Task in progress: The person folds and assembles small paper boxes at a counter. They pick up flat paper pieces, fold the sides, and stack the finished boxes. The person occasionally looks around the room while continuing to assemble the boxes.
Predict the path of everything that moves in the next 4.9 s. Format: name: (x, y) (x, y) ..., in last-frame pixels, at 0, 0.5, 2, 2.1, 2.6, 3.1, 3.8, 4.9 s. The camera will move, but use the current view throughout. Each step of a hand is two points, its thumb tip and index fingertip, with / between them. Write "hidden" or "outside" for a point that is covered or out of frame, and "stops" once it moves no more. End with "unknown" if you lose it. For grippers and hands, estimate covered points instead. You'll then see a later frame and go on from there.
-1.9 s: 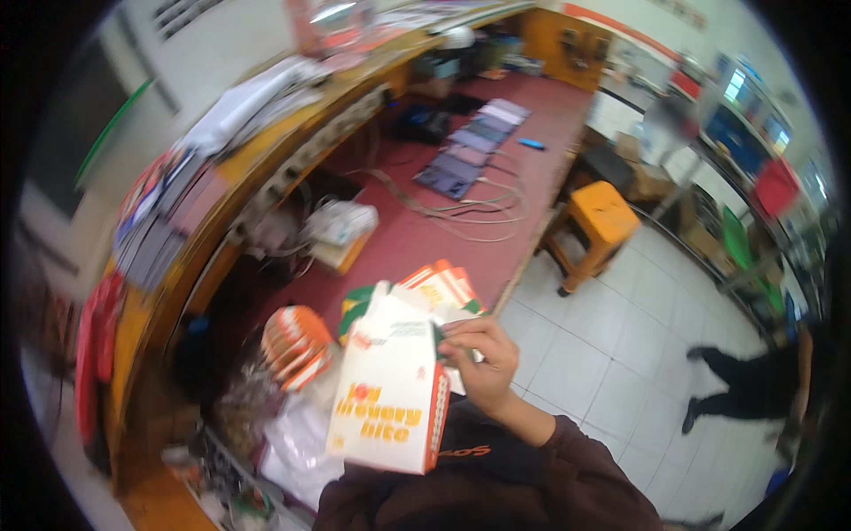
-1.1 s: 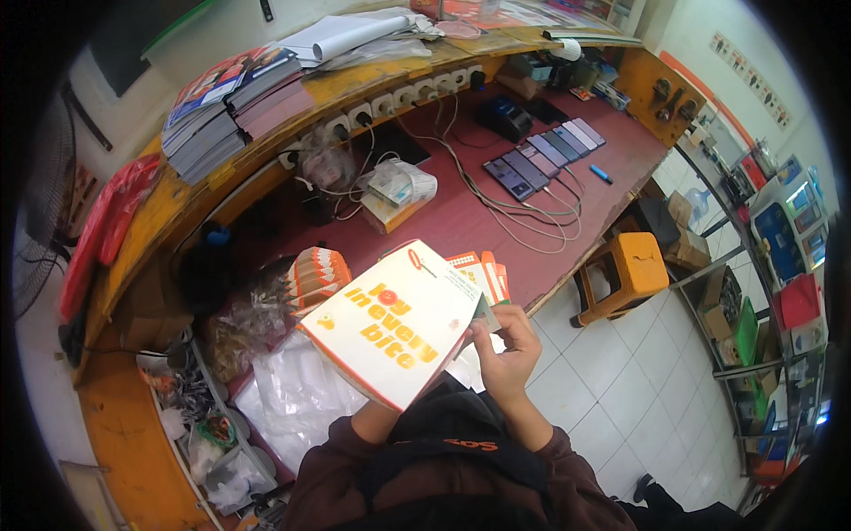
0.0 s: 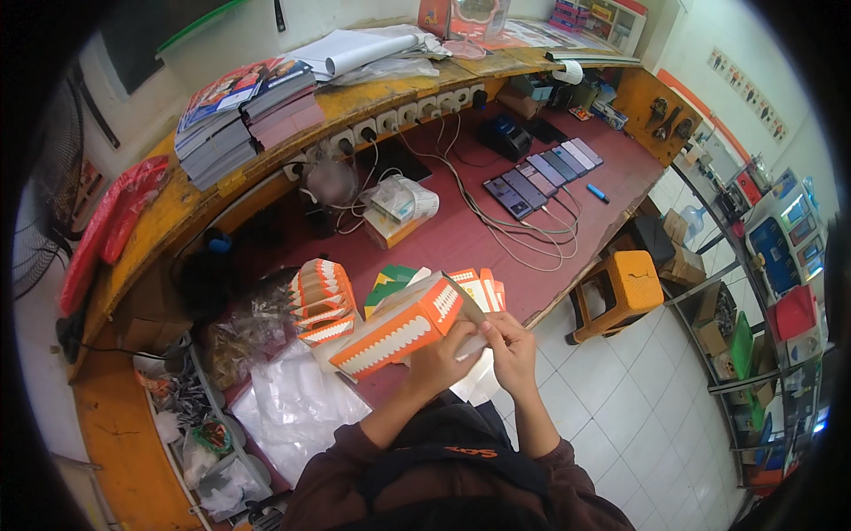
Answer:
printed paper food box: (406, 325) (429, 312) (455, 321) (471, 314) (458, 347) (436, 398) (423, 379) (341, 334)
left hand: (478, 343)/(475, 331) (477, 370)/(495, 360) (449, 310)/(456, 310) (445, 312)/(453, 314) (447, 403)/(450, 396) (397, 377)/(407, 362) (434, 383)/(448, 393) (333, 332)/(303, 317)
right hand: (488, 323)/(479, 319) (472, 332)/(494, 342) (453, 338)/(464, 319) (447, 344)/(463, 322) (456, 350)/(463, 334) (445, 378)/(441, 370) (460, 339)/(445, 347) (361, 332)/(364, 302)

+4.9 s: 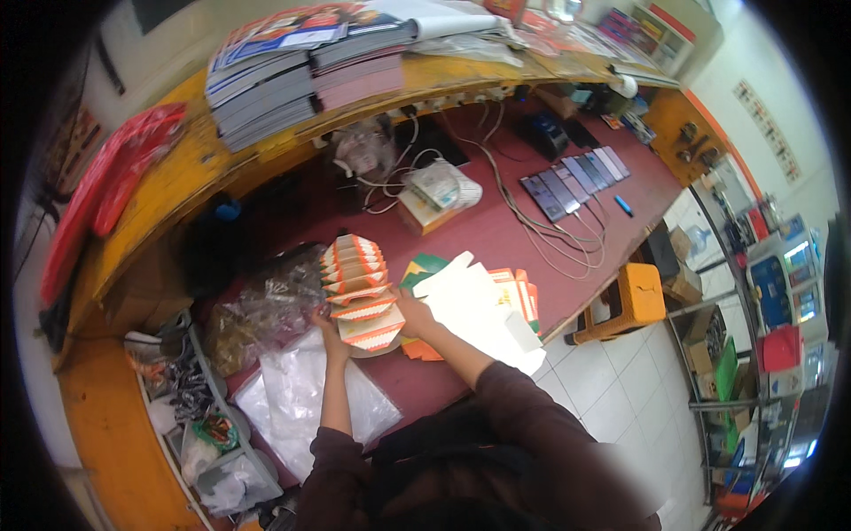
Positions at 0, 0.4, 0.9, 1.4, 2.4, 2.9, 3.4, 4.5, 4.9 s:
printed paper food box: (479, 312) (469, 328) (496, 301) (484, 318) (443, 297) (439, 268) (430, 286) (467, 269) (449, 360)
left hand: (353, 320)/(321, 301) (455, 386)/(448, 379) (506, 315)/(505, 312) (540, 347)/(542, 336) (529, 345)/(522, 323) (532, 350)/(529, 337) (552, 369)/(547, 344) (556, 379)/(547, 369) (535, 356)/(532, 338)
right hand: (384, 322)/(389, 289) (511, 380)/(529, 379) (514, 348)/(526, 326) (551, 343)/(554, 342) (557, 342)/(556, 327) (577, 338)/(569, 339) (562, 362)/(564, 359) (555, 349)/(556, 346) (569, 339)/(571, 333)

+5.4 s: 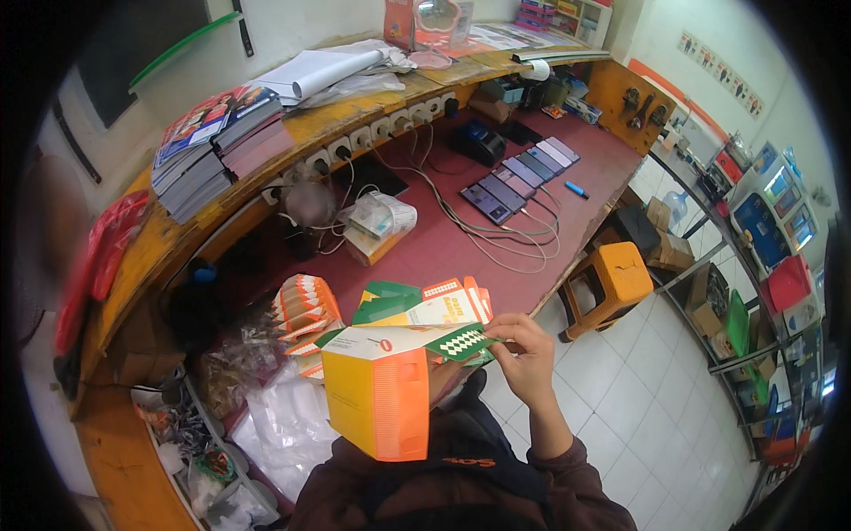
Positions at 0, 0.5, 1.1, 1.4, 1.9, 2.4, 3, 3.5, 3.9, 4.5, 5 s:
printed paper food box: (388, 378) (414, 305) (443, 331) (469, 326) (454, 354) (465, 326) (442, 323) (438, 341) (409, 378) (403, 328) (418, 324)
left hand: (472, 355)/(467, 332) (432, 349)/(443, 318) (463, 340)/(447, 305) (456, 327)/(449, 312) (461, 352)/(444, 344) (453, 342)/(444, 319) (448, 330)/(440, 311) (448, 336)/(441, 315) (436, 369)/(430, 351) (454, 349)/(449, 344) (439, 329)/(437, 324)
right hand: (491, 342)/(487, 333) (454, 359)/(454, 330) (463, 348)/(471, 315) (489, 347)/(497, 323) (490, 371)/(494, 363) (473, 388)/(495, 366) (478, 365)/(488, 356) (476, 371)/(482, 367) (487, 376)/(495, 372) (458, 374)/(457, 338) (465, 350)/(470, 320)

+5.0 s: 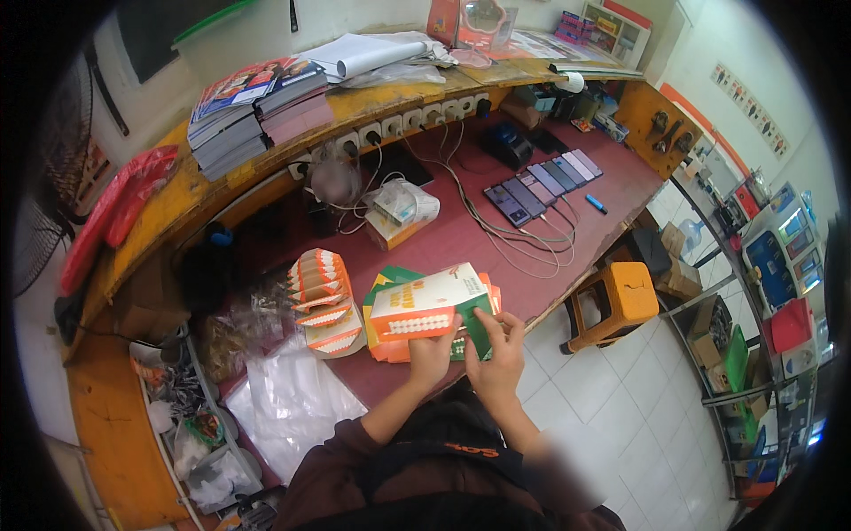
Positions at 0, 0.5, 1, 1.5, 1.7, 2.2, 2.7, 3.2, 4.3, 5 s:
printed paper food box: (432, 308) (435, 308) (443, 323) (450, 331) (437, 326) (426, 309) (404, 313) (447, 360) (404, 370) (350, 327)
left hand: (452, 316)/(450, 310) (453, 355)/(452, 330) (464, 369)/(455, 344) (451, 352)/(448, 349) (451, 349)/(448, 345) (460, 336)/(460, 330) (438, 323)/(443, 316) (417, 327)/(404, 312) (395, 378)/(399, 391) (320, 349)/(309, 316)
right hand: (474, 339)/(483, 310) (461, 331)/(463, 320) (464, 327)/(471, 331) (466, 349)/(465, 356) (459, 351)/(458, 353) (471, 329)/(467, 334) (433, 347)/(441, 329) (447, 336)/(458, 331) (434, 380)/(429, 364) (355, 318)/(360, 291)

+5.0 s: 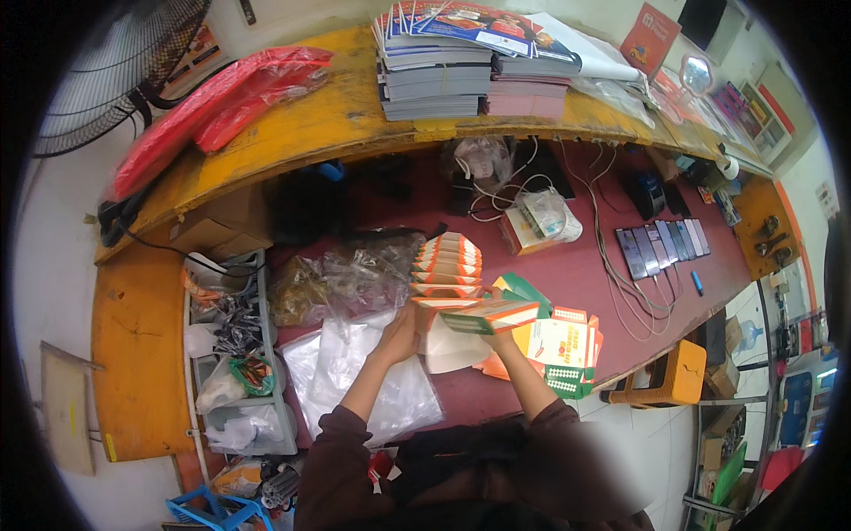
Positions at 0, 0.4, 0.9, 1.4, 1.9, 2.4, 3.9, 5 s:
printed paper food box: (465, 329) (448, 332) (449, 297) (460, 303) stops
flat printed paper box blank: (543, 340) (543, 340) (543, 340) (543, 340) (542, 339) (586, 338) (575, 355) (558, 358)
left hand: (414, 333)/(415, 295) (416, 325)/(397, 294) (433, 284)/(420, 268) (472, 354)/(451, 330) (493, 363)/(469, 328) (515, 340)/(488, 303) (504, 350)/(503, 331) (515, 391)/(514, 370)
right hand: (463, 314)/(478, 289) (457, 307)/(482, 289) (551, 333)/(558, 307) (552, 337)/(563, 309) (552, 338)/(562, 312) (599, 344)/(597, 338) (539, 343)/(544, 332) (528, 381)/(555, 352)

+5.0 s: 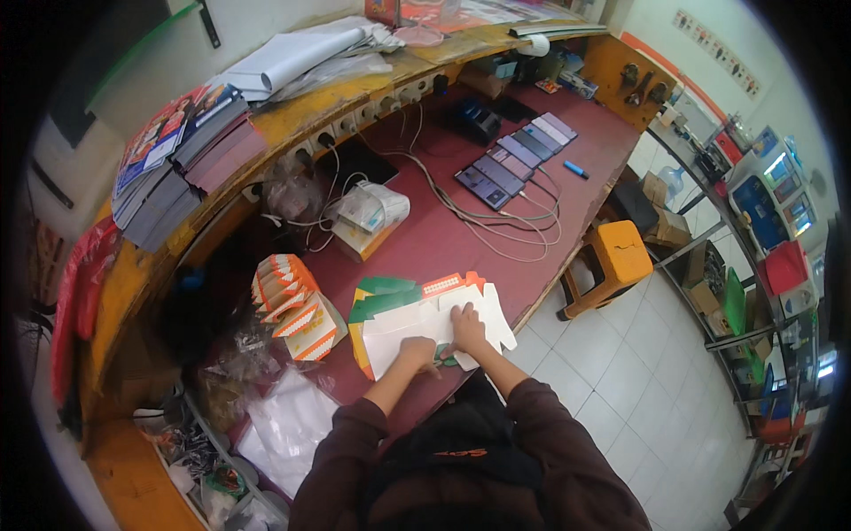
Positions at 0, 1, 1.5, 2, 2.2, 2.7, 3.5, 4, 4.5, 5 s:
flat printed paper box blank: (436, 332) (412, 317) (430, 301) (430, 296) (426, 303) (447, 312) (397, 260) (464, 329) (466, 336) (464, 319)
left hand: (438, 375)/(427, 356) (423, 351)/(417, 345) (444, 337)/(437, 321) (435, 326)/(430, 327) (446, 332)/(437, 330) (460, 289)/(449, 299) (381, 290)/(344, 268) (402, 339)/(394, 340) (407, 347)/(392, 340) (409, 332)/(396, 321)
right hand: (447, 357)/(455, 318) (437, 327)/(438, 313) (450, 323)/(457, 293) (468, 320)/(480, 294) (464, 313)/(491, 282) (488, 296)/(495, 266) (439, 297)/(445, 292) (421, 355)/(439, 348) (438, 383)/(431, 367) (425, 347)/(436, 333)

